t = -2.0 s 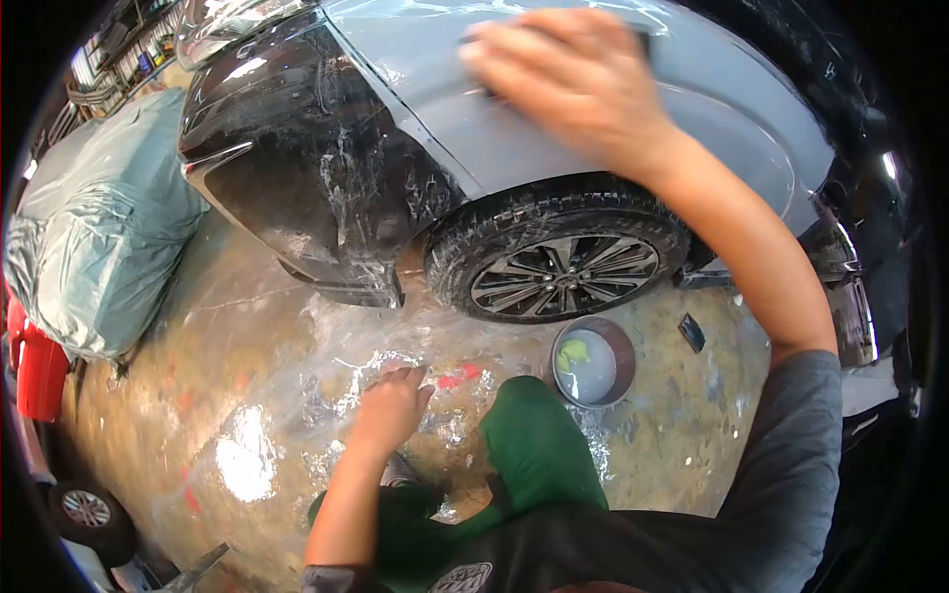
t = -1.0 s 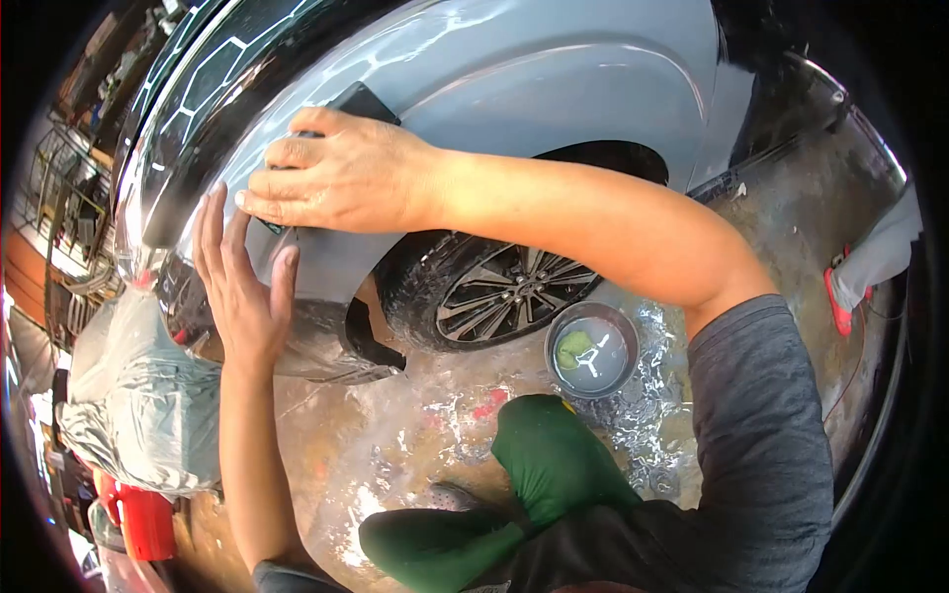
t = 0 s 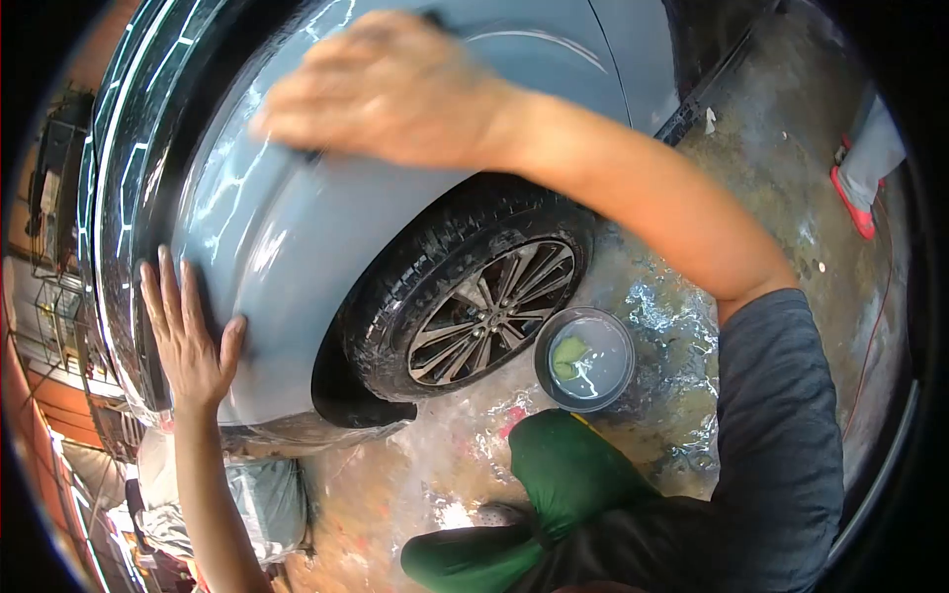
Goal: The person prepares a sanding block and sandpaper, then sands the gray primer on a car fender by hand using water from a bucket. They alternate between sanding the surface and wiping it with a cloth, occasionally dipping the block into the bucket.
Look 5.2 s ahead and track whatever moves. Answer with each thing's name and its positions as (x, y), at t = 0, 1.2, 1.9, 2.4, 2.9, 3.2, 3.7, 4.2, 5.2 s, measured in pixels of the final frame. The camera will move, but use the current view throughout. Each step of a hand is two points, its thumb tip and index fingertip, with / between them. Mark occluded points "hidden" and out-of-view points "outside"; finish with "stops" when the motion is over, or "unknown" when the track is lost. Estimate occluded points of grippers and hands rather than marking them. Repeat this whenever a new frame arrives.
black sanding block wrapped in sandpaper: (363, 82) (653, 105) (597, 345) (592, 345) (576, 351) (590, 359) (580, 355) (564, 62) (568, 71)
left hand: (232, 314)/(182, 257) (237, 274)/(211, 205) (577, 8)/outside (504, 122)/(482, 39) (361, 212)/(303, 137) (555, 77)/(515, 4) (545, 103)/(535, 31) (295, 291)/(274, 202) (300, 292)/(276, 202)
right hand: (325, 127)/(278, 127) (640, 113)/(665, 83) (592, 354)/(603, 324) (587, 353)/(601, 324) (571, 357)/(585, 342) (584, 366)/(600, 343) (576, 362)/(588, 349) (546, 65)/(580, 34) (574, 27)/(598, 42)

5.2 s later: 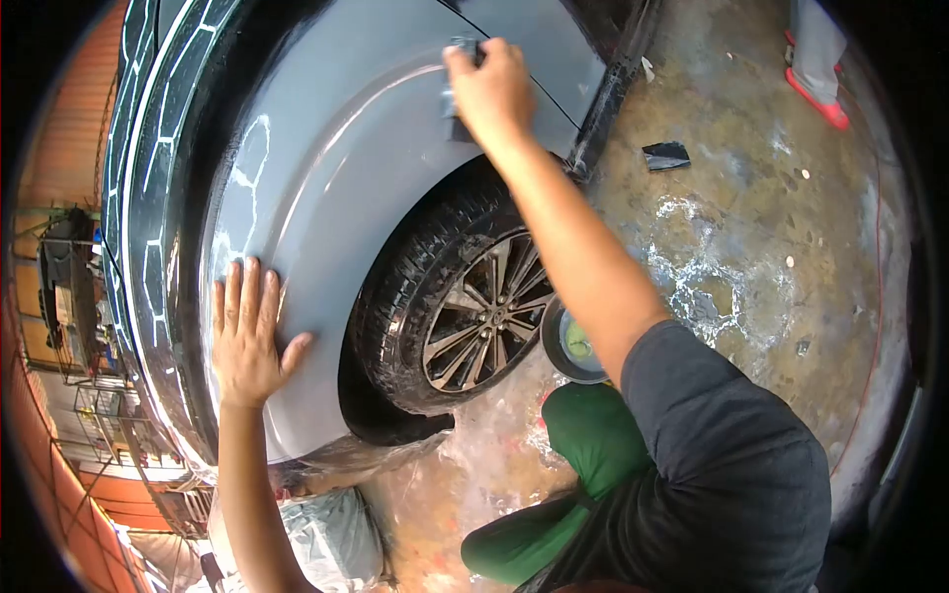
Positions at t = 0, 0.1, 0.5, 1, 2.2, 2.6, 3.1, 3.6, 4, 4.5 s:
black sanding block wrapped in sandpaper: (463, 89) (359, 113) (374, 100) (336, 123) (405, 99) (376, 54) (401, 12) (587, 251) (591, 322) (605, 317)
right hand: (451, 50)/(480, 52) (339, 110)/(372, 86) (354, 98)/(390, 83) (323, 134)/(346, 101) (382, 85)/(412, 63) (356, 45)/(387, 23) (397, 20)/outside (584, 251)/(593, 225) (592, 336)/(597, 308) (601, 327)/(610, 298)

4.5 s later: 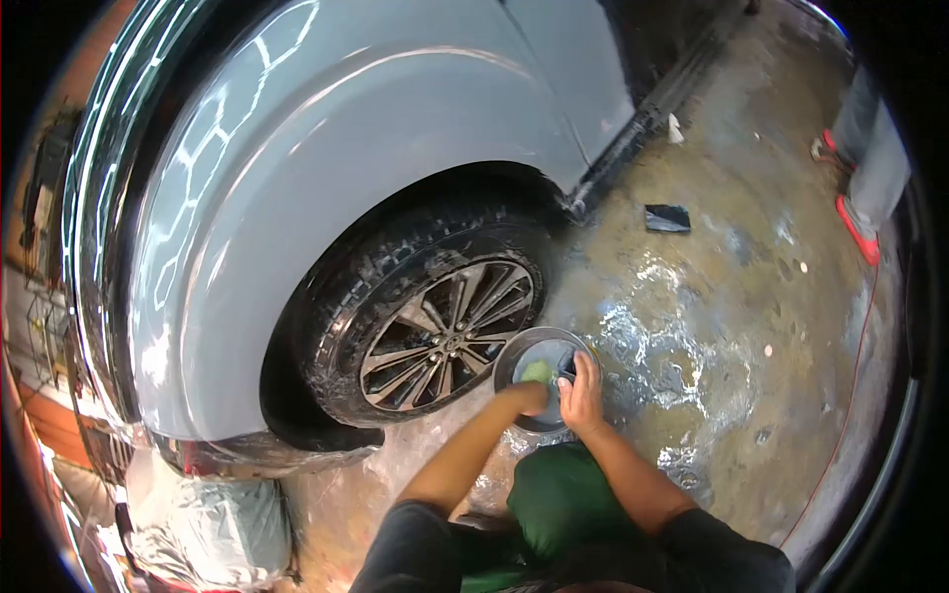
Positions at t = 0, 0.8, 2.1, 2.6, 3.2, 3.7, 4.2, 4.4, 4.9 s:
black sanding block wrapped in sandpaper: (568, 371) (549, 370) (532, 374) (532, 389) (542, 388) (541, 386) (538, 387) (405, 371) (211, 245)
left hand: (532, 409)/(531, 408) (264, 156)/(237, 80) (205, 431)/(170, 388) (198, 419)/(159, 379) (226, 278)/(189, 199) unknown
right hand: (561, 380)/(578, 352) (546, 385)/(559, 357) (529, 383)/(540, 370) (531, 400)/(536, 376) (538, 397)/(546, 375) (539, 397)/(547, 373) (539, 395)/(548, 373) (394, 378)/(406, 347) (182, 248)/(199, 204)

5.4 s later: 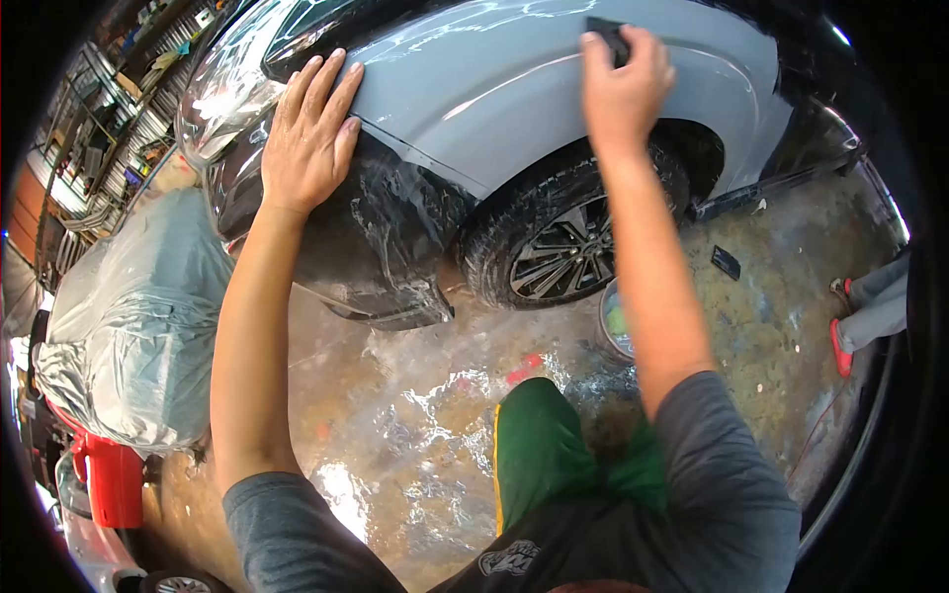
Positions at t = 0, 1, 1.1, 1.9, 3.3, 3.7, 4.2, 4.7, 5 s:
black sanding block wrapped in sandpaper: (607, 52) (499, 143) (497, 133) (477, 133) (719, 82) (748, 116) (752, 124) (743, 158) (714, 154)
left hand: (351, 116)/(360, 64) (331, 119)/(317, 88) (331, 119)/(316, 88) (330, 116)/(319, 84) (453, 137)/(445, 51) (499, 117)/(511, 37) (503, 120)/(519, 37) (495, 122)/(512, 41) (493, 123)/(505, 37)
right hand: (582, 40)/(614, 31) (495, 161)/(498, 125) (483, 145)/(498, 109) (463, 137)/(483, 111) (708, 69)/(719, 64) (749, 95)/(754, 97) (752, 112)/(759, 113) (750, 141)/(761, 150) (704, 149)/(728, 145)

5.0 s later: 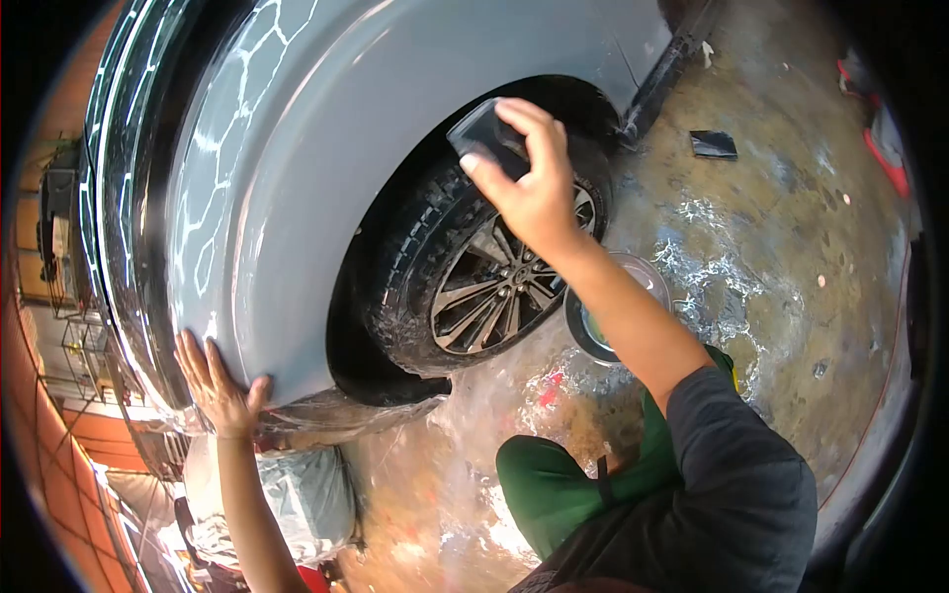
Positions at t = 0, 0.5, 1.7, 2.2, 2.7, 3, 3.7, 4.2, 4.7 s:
black sanding block wrapped in sandpaper: (491, 142) (387, 201) (335, 386) (329, 340) (357, 256) (344, 280) (365, 229) (416, 160) (441, 139)
right hand: (470, 153)/(504, 103) (378, 212)/(384, 175) (353, 391)/(329, 389) (345, 343)/(323, 337) (354, 268)/(348, 245) (361, 296)/(335, 276) (365, 253)/(359, 215) (407, 168)/(434, 128) (430, 156)/(459, 121)

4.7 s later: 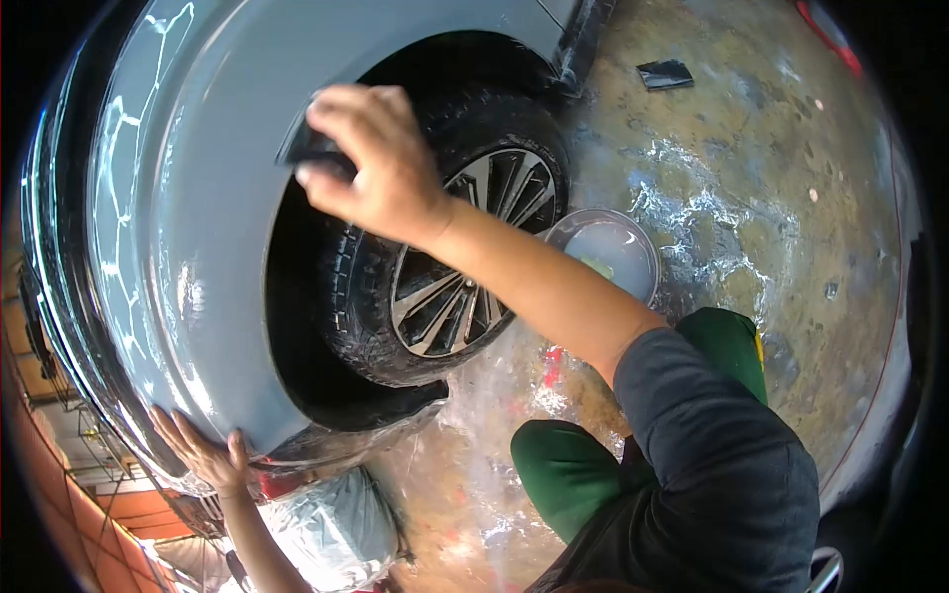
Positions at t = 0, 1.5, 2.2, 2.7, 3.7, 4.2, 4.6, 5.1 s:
black sanding block wrapped in sandpaper: (316, 144) (589, 272) (390, 59) (447, 49) (526, 58) (394, 65) (384, 63) (255, 351)
right hand: (313, 166)/(327, 117) (572, 268)/(586, 268) (357, 51)/(396, 16) (430, 29)/(459, 11) (515, 24)/(534, 23) (378, 64)/(409, 30) (363, 76)/(396, 38) (271, 368)/(244, 346)

